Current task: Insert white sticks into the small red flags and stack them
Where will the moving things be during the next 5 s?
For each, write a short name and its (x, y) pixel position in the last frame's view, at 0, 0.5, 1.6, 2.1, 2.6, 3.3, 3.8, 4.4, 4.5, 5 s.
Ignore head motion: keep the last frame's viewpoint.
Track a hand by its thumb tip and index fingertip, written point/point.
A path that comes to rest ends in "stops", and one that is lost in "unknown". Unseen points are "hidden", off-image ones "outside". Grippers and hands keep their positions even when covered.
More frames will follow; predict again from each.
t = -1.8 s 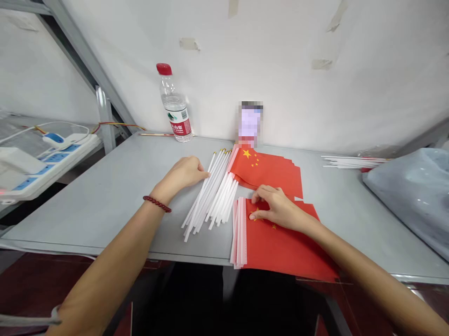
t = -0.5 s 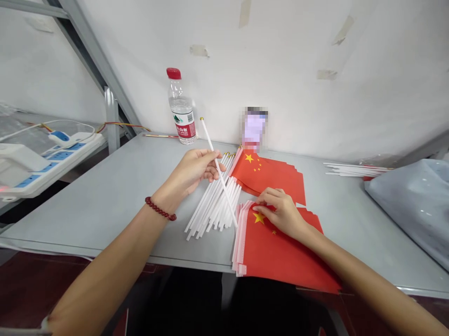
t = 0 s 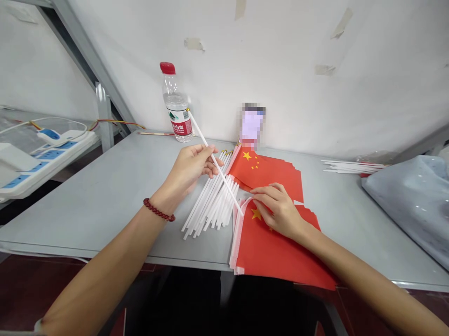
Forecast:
white stick with gold tip: (216, 163) (222, 164) (229, 165) (230, 167) (231, 167) (233, 167) (233, 169) (235, 168) (236, 166) (238, 200)
small red flag with yellow stars: (282, 243) (278, 251) (289, 259) (290, 260) (289, 261) (290, 262) (289, 262) (292, 267) (293, 265) (296, 266)
left hand: (217, 148)/(218, 154) (218, 147)/(221, 153) (239, 164)/(233, 173) (240, 165)/(235, 175) (241, 165)/(236, 175) (243, 167)/(237, 178) (246, 169)/(235, 181) (246, 171)/(241, 182) (246, 174)/(244, 185) (229, 155)/(221, 136)
right hand: (259, 201)/(251, 202) (255, 200)/(256, 207) (248, 222)/(251, 224) (248, 223)/(251, 226) (248, 225)/(251, 227) (248, 226)/(251, 229) (247, 228)/(249, 231) (248, 225)/(253, 235) (249, 220)/(255, 231) (249, 226)/(255, 234)

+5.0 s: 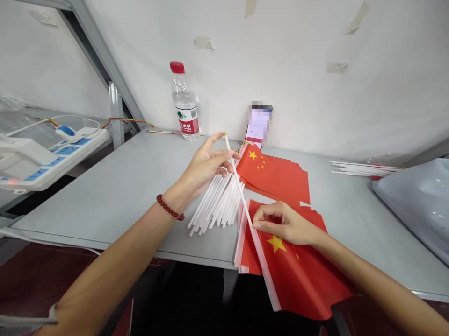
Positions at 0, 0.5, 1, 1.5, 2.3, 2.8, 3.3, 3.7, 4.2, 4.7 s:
white stick with gold tip: (243, 199) (264, 263) (248, 223) (242, 173) (229, 181) hidden hidden hidden hidden hidden
small red flag with yellow stars: (302, 267) (300, 247) (288, 216) (281, 172) (277, 175) stops
white stick with gold tip: hidden hidden hidden hidden (207, 191) (207, 189) (211, 178) (213, 155) (220, 152) (226, 156)
small red flag with yellow stars: hidden hidden (288, 243) (288, 243) (288, 243) (289, 249) (289, 248) (285, 244) (289, 246) (299, 249)
left hand: (235, 153)/(228, 134) (262, 192)/(269, 181) (270, 202)/(274, 206) (242, 180)/(237, 187) (215, 178)/(209, 182) (215, 181)/(206, 182) (219, 170)/(214, 175) (218, 147)/(218, 151) (227, 151)/(224, 149) (238, 160)/(235, 158)
right hand: (254, 225)/(260, 233) (264, 201)/(268, 211) (294, 169)/(291, 176) (296, 167)/(300, 159) (254, 216)/(259, 205) (257, 207)/(265, 211) (265, 201)/(268, 207) (262, 202)/(264, 202) (272, 208)/(275, 212) (264, 215)/(261, 214)

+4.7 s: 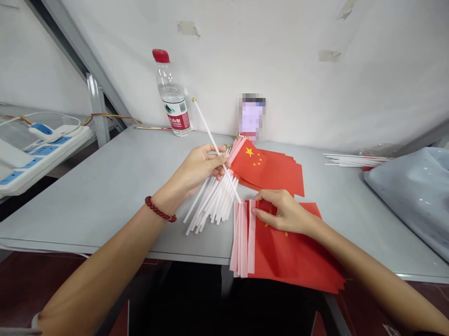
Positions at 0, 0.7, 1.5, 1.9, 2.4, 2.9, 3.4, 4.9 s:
white stick with gold tip: (217, 151) (230, 158) (233, 159) (233, 159) (236, 156) (235, 193) (258, 256) (229, 182)
small red flag with yellow stars: (293, 243) (296, 246) (297, 250) (298, 252) (300, 252) (302, 259) (297, 241) (274, 175)
left hand: (230, 156)/(227, 154) (240, 156)/(234, 164) (244, 158)/(237, 167) (244, 160)/(238, 168) (249, 167)/(245, 176) (213, 139)/(205, 127) (264, 194)/(273, 173) (214, 164)/(208, 177)
right hand: (258, 210)/(256, 209) (255, 216)/(255, 218) (255, 217)/(256, 220) (253, 215)/(254, 223) (255, 211)/(257, 221) (255, 224)/(261, 234) (264, 189)/(266, 199) (255, 223)/(252, 200)

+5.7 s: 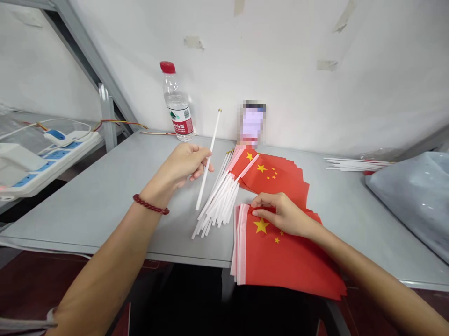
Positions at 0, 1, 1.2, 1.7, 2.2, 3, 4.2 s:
white stick with gold tip: (208, 160) (222, 149) (226, 152) (231, 158) (235, 162) (237, 156) (233, 166)
small red flag with yellow stars: (290, 248) (290, 248) (292, 251) (293, 254) (293, 256) (294, 263) (294, 262)
left hand: (212, 156)/(208, 163) (236, 156)/(235, 166) (243, 164)/(238, 169) (246, 168)/(242, 175) (250, 173)/(245, 178) (253, 174)/(246, 180) (251, 172)/(239, 178)
right hand: (256, 211)/(256, 216) (258, 212)/(258, 214) (255, 218)/(256, 220) (254, 219)/(256, 223) (255, 221)/(256, 225) (253, 220)/(254, 228) (253, 216)/(253, 224)

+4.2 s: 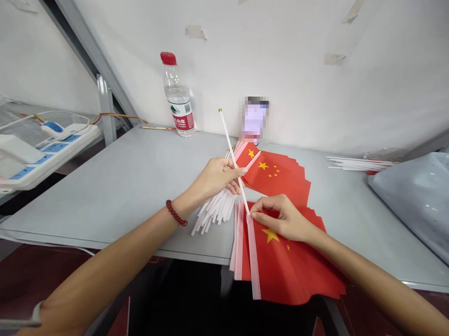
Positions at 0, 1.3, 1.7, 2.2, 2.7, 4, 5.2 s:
white stick with gold tip: (234, 162) (239, 154) (232, 149) (233, 153) (236, 157) (240, 157) (238, 167)
small red flag with yellow stars: (295, 260) (296, 260) (296, 254) (294, 251) (295, 252) (296, 259) (299, 263)
left hand: (252, 169)/(240, 175) (255, 173)/(245, 179) (252, 165)/(242, 172) (251, 162)/(240, 168) (252, 163)/(243, 172) (254, 168)/(247, 175) (245, 167)/(248, 165)

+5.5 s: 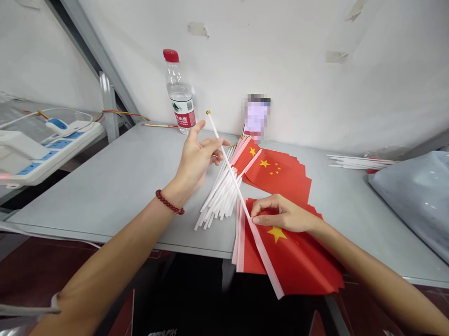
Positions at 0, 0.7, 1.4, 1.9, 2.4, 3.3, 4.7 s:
white stick with gold tip: (233, 175) (249, 196) (249, 254) (246, 218) (244, 176) stops
small red flag with yellow stars: (300, 255) (297, 247) (290, 237) (289, 213) (285, 173) (282, 174) (279, 174)
left hand: (224, 142)/(209, 120) (252, 169)/(231, 128) (259, 194)/(261, 175) (261, 208)/(261, 205) (248, 184)/(232, 195) (239, 183)/(230, 190) (237, 188)/(237, 194)
right hand: (254, 221)/(259, 227) (256, 210)/(261, 217) (260, 198)/(261, 206) (287, 164)/(286, 171) (301, 153)/(302, 156) (299, 169)/(298, 161) (279, 171)/(280, 171)

